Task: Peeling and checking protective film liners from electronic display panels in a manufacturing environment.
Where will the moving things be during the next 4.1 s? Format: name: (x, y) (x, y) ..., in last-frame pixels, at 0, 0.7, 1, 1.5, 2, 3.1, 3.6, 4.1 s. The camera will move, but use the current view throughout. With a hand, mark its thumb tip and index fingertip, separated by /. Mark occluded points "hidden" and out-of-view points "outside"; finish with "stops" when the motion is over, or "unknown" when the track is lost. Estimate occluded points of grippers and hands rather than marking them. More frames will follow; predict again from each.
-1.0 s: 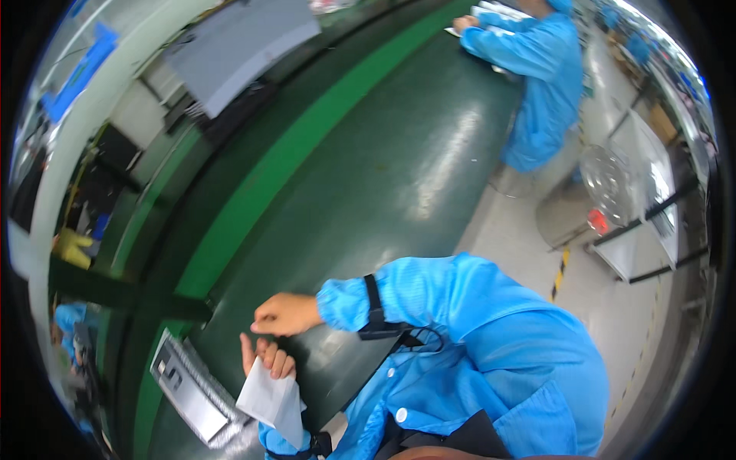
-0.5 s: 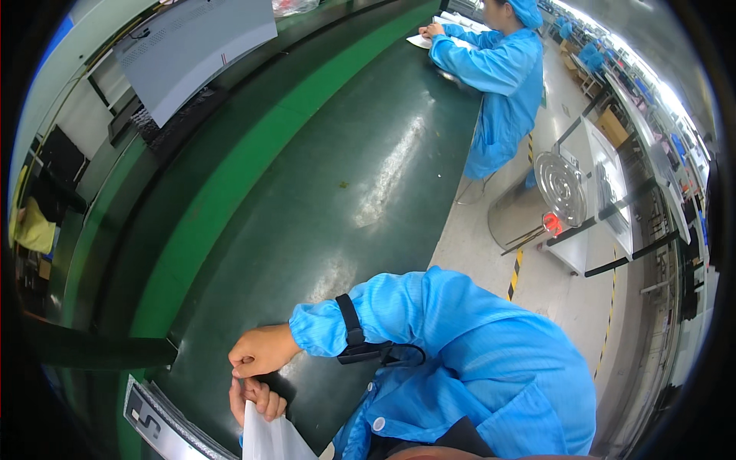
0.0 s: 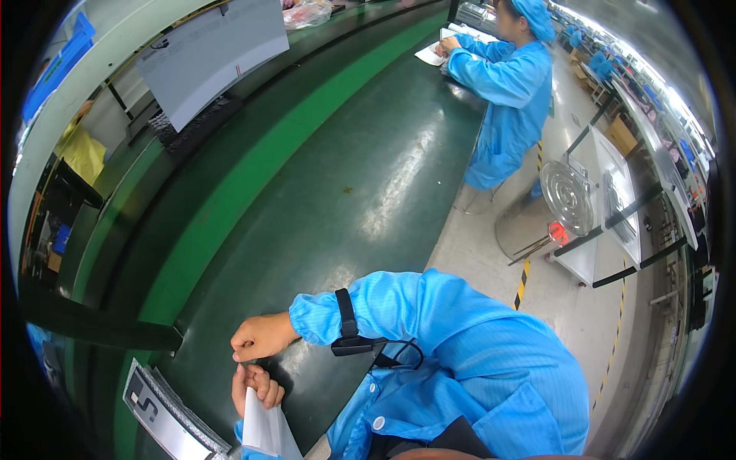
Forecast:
white film liner sheet: (266, 430) (266, 428) (266, 427) (269, 431) (293, 424) (298, 431) (291, 421) (288, 422)
right hand: (237, 363)/(253, 361) (238, 365)/(252, 362) (238, 365)/(254, 363) (240, 365)/(252, 363) (256, 351)/(270, 350) (257, 354)/(270, 353) (257, 348)/(256, 346) (263, 351)/(261, 351)

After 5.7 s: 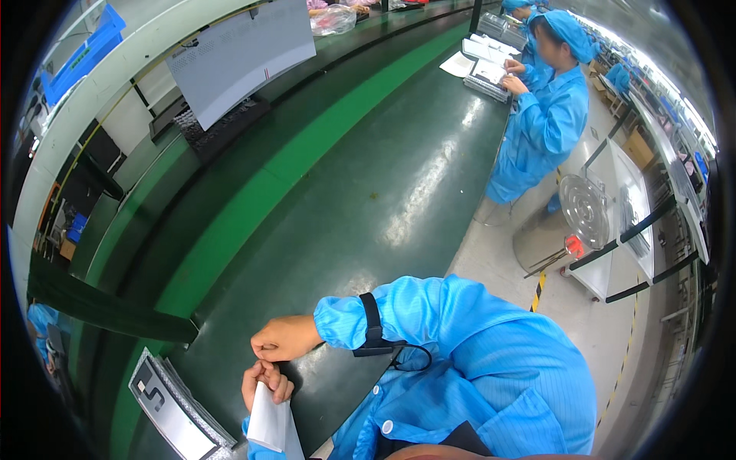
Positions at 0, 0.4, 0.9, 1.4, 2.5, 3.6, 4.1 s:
white film liner sheet: (271, 422) (272, 423) (270, 422) (272, 423) (296, 415) (282, 423) (279, 420)
left hand: (254, 367)/(267, 371) (254, 368)/(267, 374) (250, 367)/(262, 377) (252, 366)/(264, 376) (269, 355)/(285, 361) (265, 365)/(279, 375) (261, 367)/(276, 376)
right hand: (263, 361)/(268, 360) (264, 363)/(269, 362) (273, 366)/(281, 362) (274, 366)/(282, 362) (283, 351)/(290, 348) (281, 362)/(283, 358) (276, 365)/(281, 360)

